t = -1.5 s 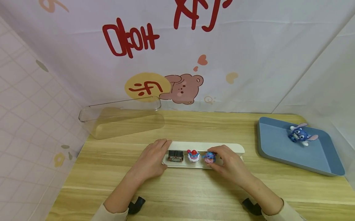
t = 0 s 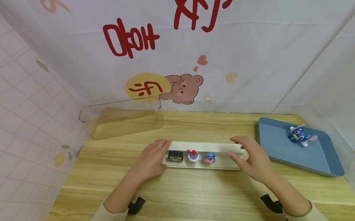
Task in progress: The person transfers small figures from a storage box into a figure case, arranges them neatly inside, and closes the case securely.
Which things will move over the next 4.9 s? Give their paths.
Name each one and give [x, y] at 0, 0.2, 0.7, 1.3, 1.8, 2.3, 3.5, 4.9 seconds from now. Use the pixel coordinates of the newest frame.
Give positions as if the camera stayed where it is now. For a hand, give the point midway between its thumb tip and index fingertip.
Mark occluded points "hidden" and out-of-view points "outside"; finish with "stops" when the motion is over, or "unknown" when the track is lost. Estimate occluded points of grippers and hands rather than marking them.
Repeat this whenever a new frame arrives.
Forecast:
dark blue big-eared Stitch figure: [300, 134] [300, 134] [300, 134] [299, 133] [300, 133] [300, 134] [302, 131] [293, 136]
right hand: [230, 146] [243, 140] [276, 127] [304, 128] [304, 133] [305, 135] [307, 135] [298, 140]

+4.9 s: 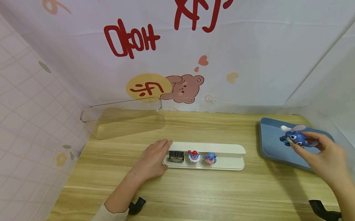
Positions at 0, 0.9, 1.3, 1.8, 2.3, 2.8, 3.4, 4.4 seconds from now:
dark blue big-eared Stitch figure: [296, 138] [275, 141] [267, 144] [256, 148] [245, 153] [238, 157] [232, 161] [230, 160]
right hand: [301, 142] [280, 145] [269, 146] [261, 152] [250, 156] [240, 160] [235, 165] [234, 164]

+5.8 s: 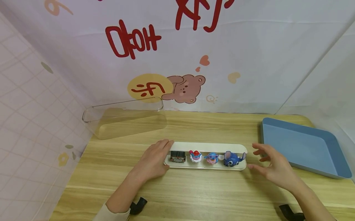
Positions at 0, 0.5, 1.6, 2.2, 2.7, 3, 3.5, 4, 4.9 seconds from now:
left hand: [171, 155] [171, 155] [171, 155] [171, 154] [154, 131] [136, 116] [121, 110] [119, 113] [118, 118]
right hand: [252, 157] [249, 161] [245, 164] stops

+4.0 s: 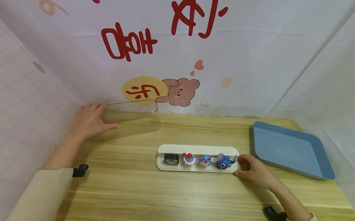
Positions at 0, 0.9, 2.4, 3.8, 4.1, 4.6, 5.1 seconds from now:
clear plastic case cover: [118, 120] [118, 122] [120, 124] [144, 117] [156, 118] [172, 119] [188, 124]
left hand: [113, 114] [112, 119] [112, 123] [132, 119] [144, 119] [160, 120] [173, 126]

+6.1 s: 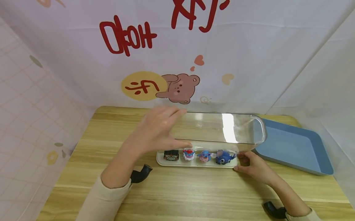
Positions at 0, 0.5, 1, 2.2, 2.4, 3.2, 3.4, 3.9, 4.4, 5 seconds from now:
clear plastic case cover: [206, 131] [207, 136] [207, 138] [207, 142] [206, 142] [205, 143] [205, 144] [204, 145] stops
left hand: [189, 131] [191, 135] [192, 135] [195, 140] [196, 140] [195, 140] [195, 141] [194, 142] [194, 143] [194, 144]
right hand: [236, 163] [239, 168] [235, 165] [238, 168] [235, 166] [236, 167] [239, 169] [241, 170] [239, 168] [238, 165]

